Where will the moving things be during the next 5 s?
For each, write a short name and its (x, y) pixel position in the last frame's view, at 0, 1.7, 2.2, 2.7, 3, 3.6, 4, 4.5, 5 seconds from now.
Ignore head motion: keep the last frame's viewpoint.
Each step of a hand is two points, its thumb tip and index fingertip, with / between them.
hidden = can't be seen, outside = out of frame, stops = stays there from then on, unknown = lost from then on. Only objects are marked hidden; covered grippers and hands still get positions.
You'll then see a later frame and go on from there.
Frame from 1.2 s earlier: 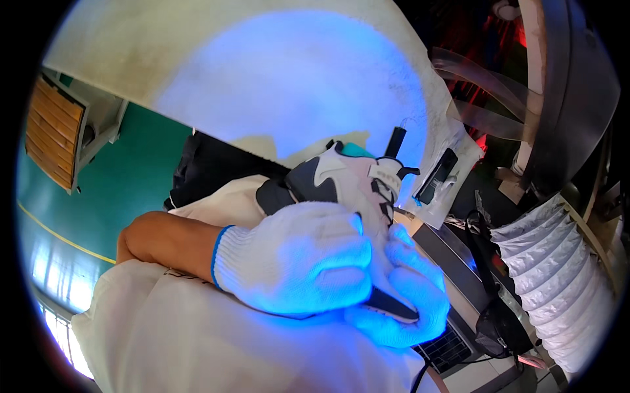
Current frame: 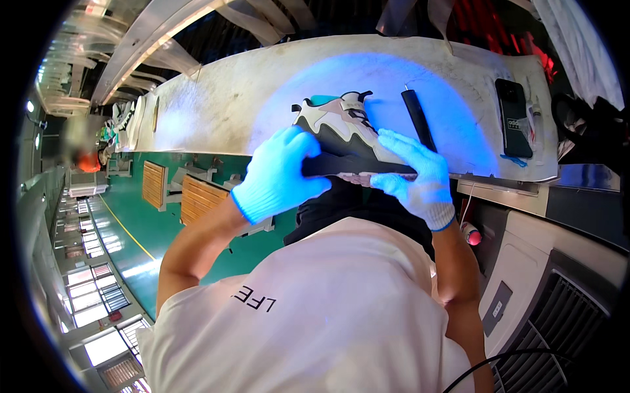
white and black sneaker on a teal last: (345, 142) (346, 138) (369, 113) (341, 119) (358, 125) (358, 80) (350, 209) (347, 209) (345, 210)
left hand: (321, 183)/(312, 154) (297, 133)/(306, 100) (313, 145)/(324, 79) (336, 155)/(312, 106) (337, 169)/(323, 113) (376, 133)/(328, 82) (356, 250)/(340, 198) (342, 251)/(327, 231) (341, 253)/(319, 230)
right hand: (371, 184)/(385, 137) (418, 130)/(417, 116) (389, 77)/(363, 72) (380, 106)/(373, 38) (373, 112)/(375, 38) (366, 100)/(389, 88) (344, 254)/(353, 220) (346, 263)/(352, 231) (336, 257)/(344, 232)

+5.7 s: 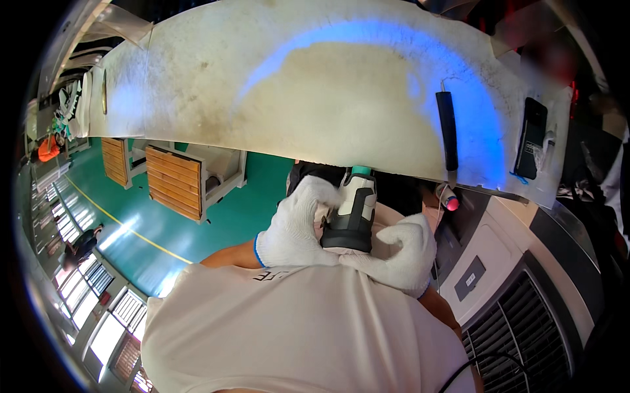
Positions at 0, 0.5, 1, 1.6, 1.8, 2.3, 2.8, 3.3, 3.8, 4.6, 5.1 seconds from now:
white and black sneaker on a teal last: (351, 211) (354, 231) (403, 240) (380, 252) (381, 225) (386, 236) (400, 244) (413, 253) (415, 252) (332, 219) (279, 186)
black-handled scraper knife: (448, 136) (448, 136) (448, 136) (448, 136) (444, 93) (525, 273) (497, 245) (480, 241) (473, 244) (457, 213) (363, 180)
left hand: (342, 252)/(337, 200) (355, 273)/(357, 199) (393, 262)/(415, 254) (388, 273)/(381, 248) (386, 261)/(379, 179) (394, 267)/(387, 201) (399, 267)/(408, 232) (412, 272)/(424, 250) (419, 277)/(421, 246) (336, 267)/(283, 175) (303, 233)/(253, 149)
right hand: (350, 258)/(373, 232) (344, 271)/(389, 195) (364, 268)/(446, 205) (443, 188)/(500, 128) (429, 93)/(448, 69) (604, 251)/(606, 166) (604, 202)/(594, 186) (576, 202)/(530, 244) (568, 213)/(543, 242) (569, 174)/(538, 173) (469, 94)/(391, 112)

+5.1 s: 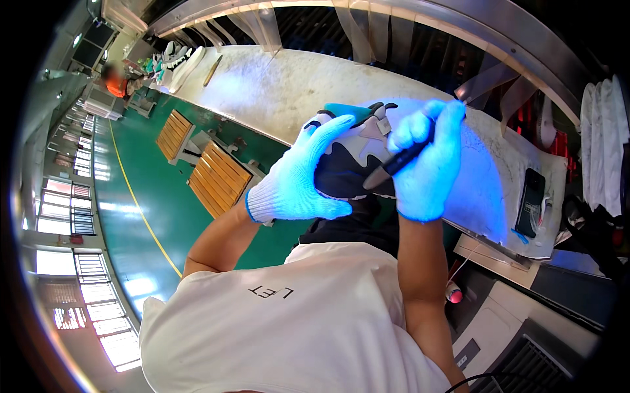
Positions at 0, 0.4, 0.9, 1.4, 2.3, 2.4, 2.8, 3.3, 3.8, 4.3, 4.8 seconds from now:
white and black sneaker on a teal last: (352, 152) (352, 155) (348, 156) (360, 155) (358, 145) (351, 145) (362, 146) (423, 149) (408, 160) (419, 161) (418, 159)
black-handled scraper knife: (406, 155) (402, 139) (380, 141) (408, 143) (413, 127) (397, 126) (425, 116) (460, 159) (466, 163) (467, 153) (459, 158)
left hand: (346, 206)/(353, 119) (358, 205)/(366, 127) (352, 200)/(355, 130) (351, 208)/(350, 133) (346, 173)/(341, 125) (339, 165)/(339, 127) (333, 137)/(336, 120) (409, 189)/(434, 139) (372, 187)/(404, 124) (400, 189)/(434, 125) (403, 189)/(441, 130)
right hand: (460, 106)/(426, 113) (453, 93)/(416, 109) (439, 88)/(412, 108) (459, 93)/(429, 105) (417, 83)/(411, 107) (397, 81)/(399, 100) (418, 75)/(423, 91) (454, 133)/(448, 136) (443, 138)/(447, 140) (502, 114)/(478, 119) (514, 140)/(479, 141)

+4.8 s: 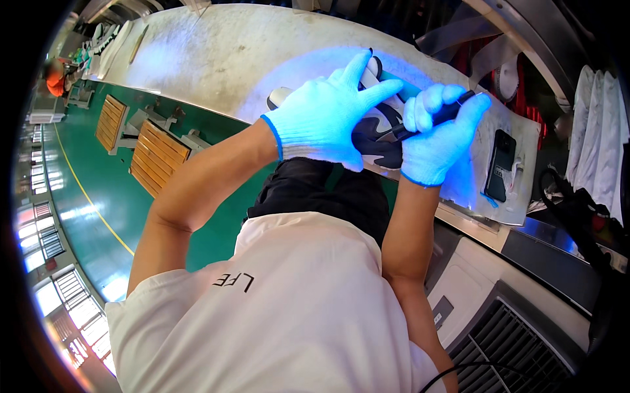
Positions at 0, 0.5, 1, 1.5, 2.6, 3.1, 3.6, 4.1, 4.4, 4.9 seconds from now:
white and black sneaker on a teal last: (372, 120) (376, 123) (368, 128) (359, 138) (366, 132) (363, 139) (359, 141) (346, 130) (339, 149) (335, 150)
black-handled scraper knife: (423, 120) (430, 126) (426, 162) (414, 165) (427, 174) (410, 165) (412, 169) (405, 153) (403, 157) (392, 149)
left hand: (355, 154)/(400, 85) (367, 149)/(399, 102) (356, 164)/(393, 123) (335, 166)/(344, 82) (361, 170)/(351, 89) (357, 173)/(356, 105) (358, 171)/(349, 112) (335, 163)/(344, 98) (316, 159)/(311, 138) (315, 166)/(313, 138)
right hand: (491, 104)/(450, 101) (486, 76)/(456, 92) (380, 168)/(436, 126) (366, 168)/(401, 129) (426, 139)/(418, 154) (406, 133)/(400, 133) (414, 138)/(402, 141) (407, 115)/(389, 118) (398, 125)/(383, 131) (363, 123)/(363, 141)

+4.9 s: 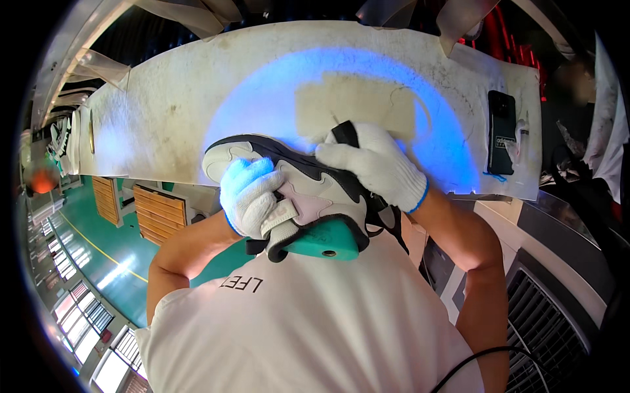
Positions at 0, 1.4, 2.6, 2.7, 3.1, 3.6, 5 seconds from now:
white and black sneaker on a teal last: (300, 195) (307, 92) hidden hidden hidden hidden hidden
black-handled scraper knife: (364, 169) (370, 129) (424, 144) stops
left hand: (290, 208)/(276, 182) (296, 126)/(285, 57) (284, 222)/(265, 195) (288, 223)/(271, 195) (276, 178)/(259, 151) (274, 150)/(260, 134) (451, 29)/(446, 5)
right hand: (322, 150)/(330, 167) (346, 137)/(366, 125) unknown

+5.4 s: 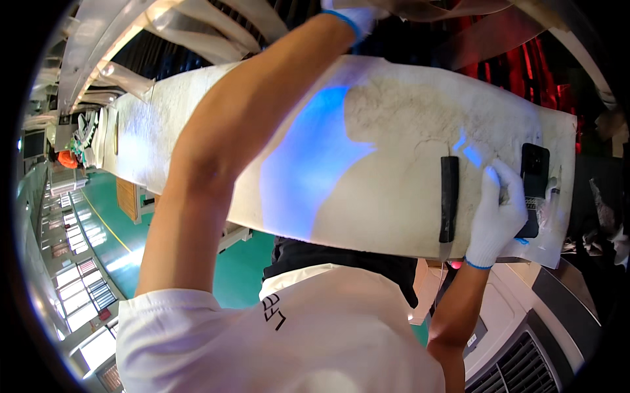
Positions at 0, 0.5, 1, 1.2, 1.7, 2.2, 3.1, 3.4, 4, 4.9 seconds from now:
black-handled scraper knife: (448, 202) (448, 202) (448, 202) (448, 202) (448, 202) (448, 202) (448, 202) (448, 202) (448, 164) (445, 125)
white and black sneaker on a teal last: hidden hidden hidden hidden hidden hidden hidden hidden (428, 195) (320, 151)
left hand: (383, 22)/(374, 0) (463, 13)/(454, 12) (459, 36)/(454, 39) (367, 41)/(360, 38) (300, 102)/(294, 93) (302, 107)/(294, 99) (306, 107)/(299, 100) (317, 112)/(310, 94) (330, 213)/(354, 187) unknown
right hand: (491, 171)/(497, 164) (481, 173)/(489, 167) (478, 161)/(486, 152) (488, 156)/(490, 149) (514, 42)/(526, 46) (460, 33)/(472, 34) (453, 28)/(459, 29) (527, 29)/(524, 28) (488, 219)/(477, 184) (442, 139)/(459, 119)

